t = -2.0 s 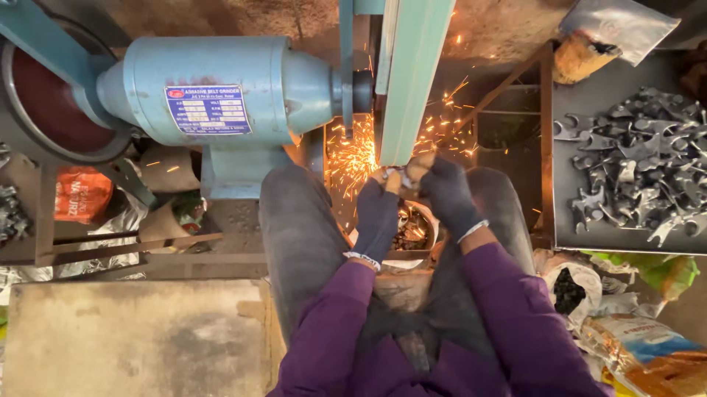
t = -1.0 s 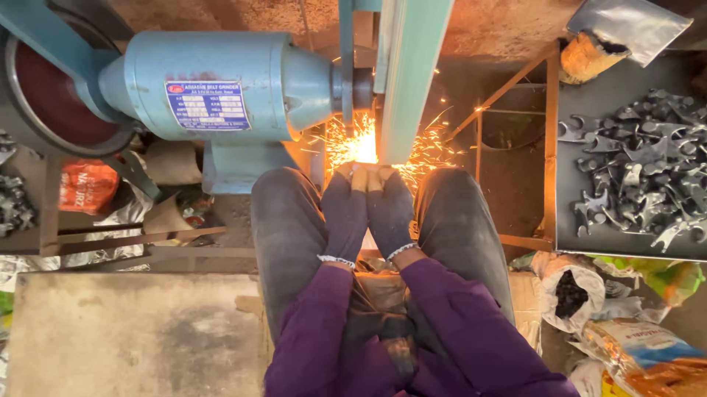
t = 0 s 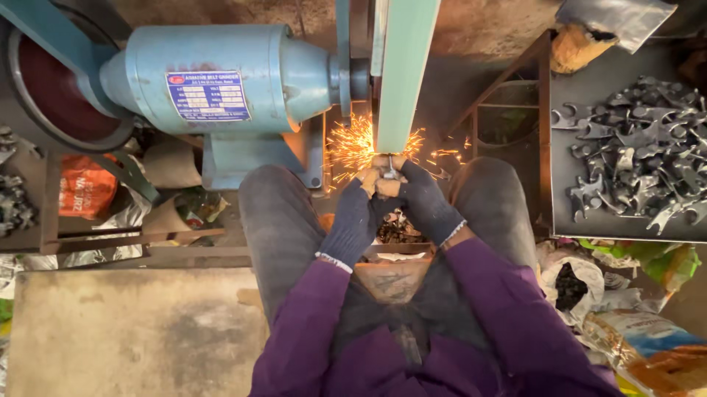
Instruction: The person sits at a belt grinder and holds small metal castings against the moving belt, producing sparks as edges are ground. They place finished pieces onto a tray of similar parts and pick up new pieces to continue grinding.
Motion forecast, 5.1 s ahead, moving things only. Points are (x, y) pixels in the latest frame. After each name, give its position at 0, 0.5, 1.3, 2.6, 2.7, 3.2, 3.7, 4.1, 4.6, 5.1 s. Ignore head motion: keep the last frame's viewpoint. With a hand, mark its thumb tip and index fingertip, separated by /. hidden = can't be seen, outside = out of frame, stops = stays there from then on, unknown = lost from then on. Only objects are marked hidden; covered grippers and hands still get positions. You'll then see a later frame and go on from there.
forked metal casting: (567, 121) (567, 121) (567, 121) (435, 173) (424, 177) (404, 163) (407, 153) (385, 158) (378, 170) (407, 162)
left hand: (371, 173)/(386, 173) (383, 189)/(385, 188) (376, 165)/(395, 170) (409, 189)/(407, 189) (394, 184)/(402, 193) (391, 165)/(397, 163) (403, 170)/(399, 164) (373, 162)/(375, 157) (362, 178)/(369, 178) (406, 158)/(413, 170)
right hand: (383, 188)/(375, 166) (381, 213)/(385, 171) (386, 168)/(379, 164) (509, 123)/(517, 110) (436, 164)/(440, 152) (405, 171)/(400, 169) (416, 156)/(417, 144) (389, 166)/(391, 166) (384, 175)/(386, 171) (415, 170)/(410, 182)

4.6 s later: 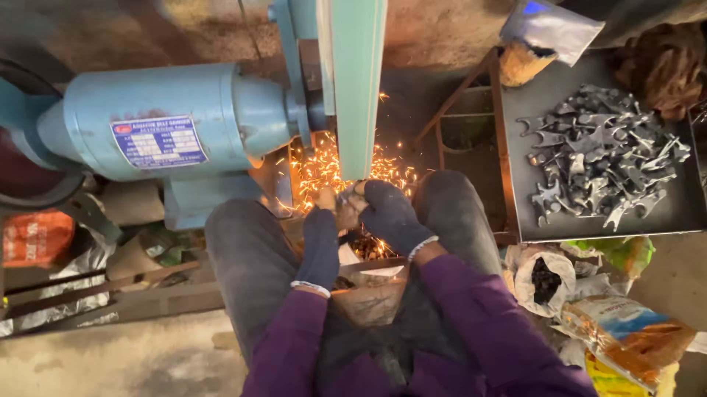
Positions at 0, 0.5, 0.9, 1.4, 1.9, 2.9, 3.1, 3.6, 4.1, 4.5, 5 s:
forked metal casting: (346, 195) (374, 186) (353, 187) (364, 186) (349, 184) (358, 204) (356, 196) (357, 212) (355, 192) (359, 196) hidden
forked metal casting: (535, 125) (535, 125) (535, 125) (535, 125) (535, 125) (535, 125) (535, 125) (535, 125) (535, 125) (535, 125) (445, 169)
left hand: (332, 203)/(339, 201) (372, 181)/(381, 192) (349, 185)/(352, 188) (361, 189)/(366, 190) (338, 187)/(340, 185) (349, 197)/(363, 209) (343, 198)/(355, 197) (351, 206)/(360, 208) (346, 198)/(365, 199) (355, 197)/(354, 197) (381, 226)/(366, 209)
right hand: (353, 200)/(354, 195) (382, 191)/(379, 203) (358, 202)/(349, 208) (382, 178)/(378, 173) (354, 192)/(355, 190) (353, 224)/(344, 194) (354, 205)/(343, 187) (354, 239)/(355, 193) (358, 201)/(349, 191) (369, 200)/(365, 190) (502, 132)/(505, 112)

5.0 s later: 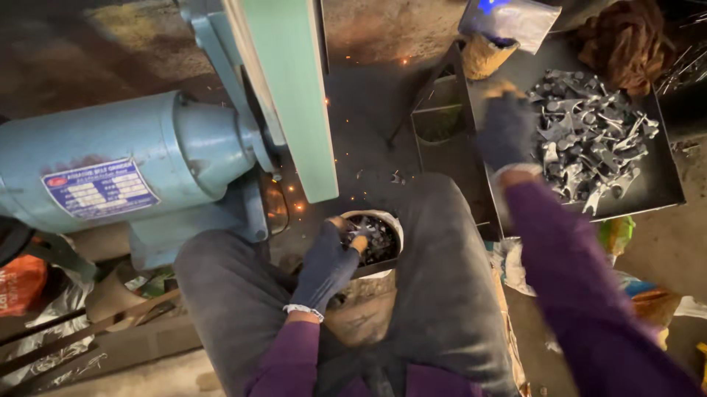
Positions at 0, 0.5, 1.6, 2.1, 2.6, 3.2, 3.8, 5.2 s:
forked metal casting: (415, 177) (340, 229) (324, 200) (315, 205) (341, 212) (322, 208) (337, 199) (331, 222)
left hand: (360, 238)/(343, 222) (332, 219)/(329, 219) (312, 202)/(313, 194) (303, 210)/(307, 204) (336, 202)/(341, 202) (319, 202)/(320, 198) (329, 201)/(333, 197) (319, 213)/(326, 214)
right hand: (472, 128)/(471, 107) (351, 219)/(357, 216) (334, 206)/(336, 207) (321, 209)/(323, 208) (350, 214)/(348, 225) (323, 232)/(316, 226) (343, 204)/(342, 206) (323, 242)/(313, 210)

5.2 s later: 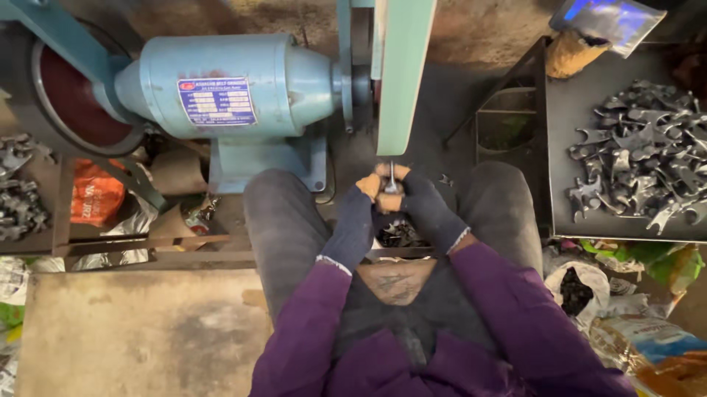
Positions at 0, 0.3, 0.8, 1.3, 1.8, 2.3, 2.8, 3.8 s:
forked metal casting: hidden hidden hidden hidden hidden hidden (574, 139) (401, 168)
left hand: (378, 178)/(384, 181) (375, 179)/(388, 176) (385, 189)/(390, 194) (379, 182)/(397, 181) (387, 177)/(389, 182) (380, 179)/(380, 177) (423, 209)/(412, 198) (392, 168)/(397, 169)
right hand: (381, 200)/(376, 172) (384, 187)/(379, 171) (385, 217)/(396, 172) (388, 183)/(379, 172) (397, 191)/(394, 171) (398, 178)/(397, 170) (575, 153)/(566, 131) (407, 179)/(400, 183)

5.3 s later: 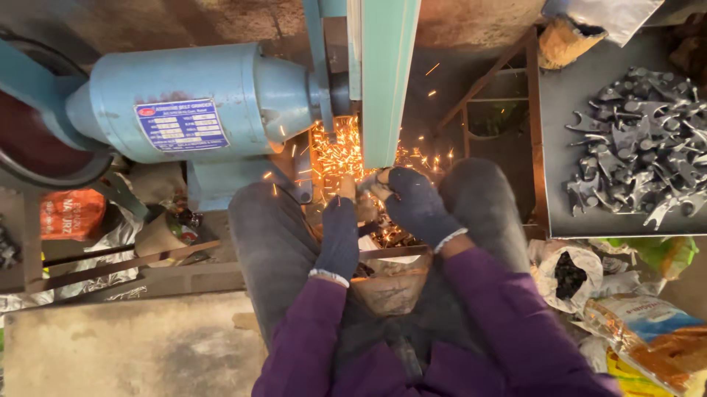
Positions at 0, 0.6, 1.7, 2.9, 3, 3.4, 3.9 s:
forked metal casting: (367, 185) (395, 177) (383, 175) (370, 187) (384, 184) (382, 185) (382, 197)
left hand: (353, 187)/(360, 184) (393, 171)/(397, 182) (372, 176)/(377, 174) (359, 191)/(363, 183) (374, 200)/(376, 191) (367, 186)/(377, 186) (376, 201)/(382, 202)
right hand: (377, 190)/(378, 184) (402, 185)/(397, 195) (396, 177)/(393, 175) (370, 197)/(368, 187) (379, 210)/(379, 180) (376, 199)/(364, 178) (377, 229)/(380, 183)

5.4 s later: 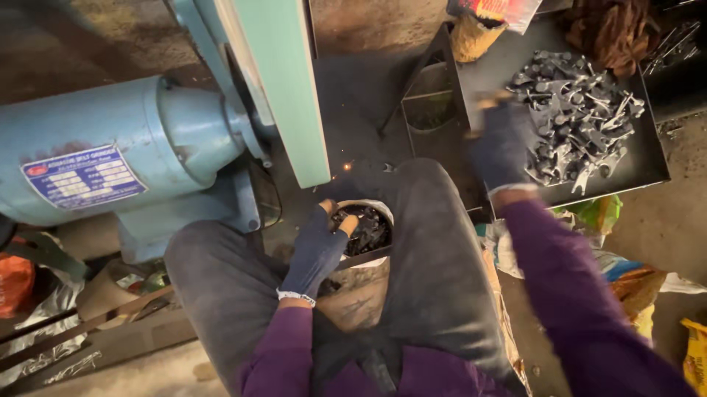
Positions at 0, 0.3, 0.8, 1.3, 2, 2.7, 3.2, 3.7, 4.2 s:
forked metal casting: hidden (470, 118) (329, 191) (342, 169) (307, 187) (325, 204) (321, 190) (337, 184) (320, 184)
left hand: (351, 219)/(332, 206) (358, 214)/(352, 212) (319, 198)/(327, 197) (347, 180)/(351, 181) (297, 193)/(297, 185) (319, 200)/(316, 195) (321, 191)/(324, 189) (328, 191)/(334, 186) (307, 190)/(313, 189)
right hand: (466, 135)/(467, 113) (476, 119)/(475, 106) (335, 205)/(333, 210) (346, 153)/(341, 138) (316, 194)/(321, 190) (339, 209)/(337, 207) (333, 204)/(326, 211) (351, 173)/(348, 169) (325, 193)/(329, 191)

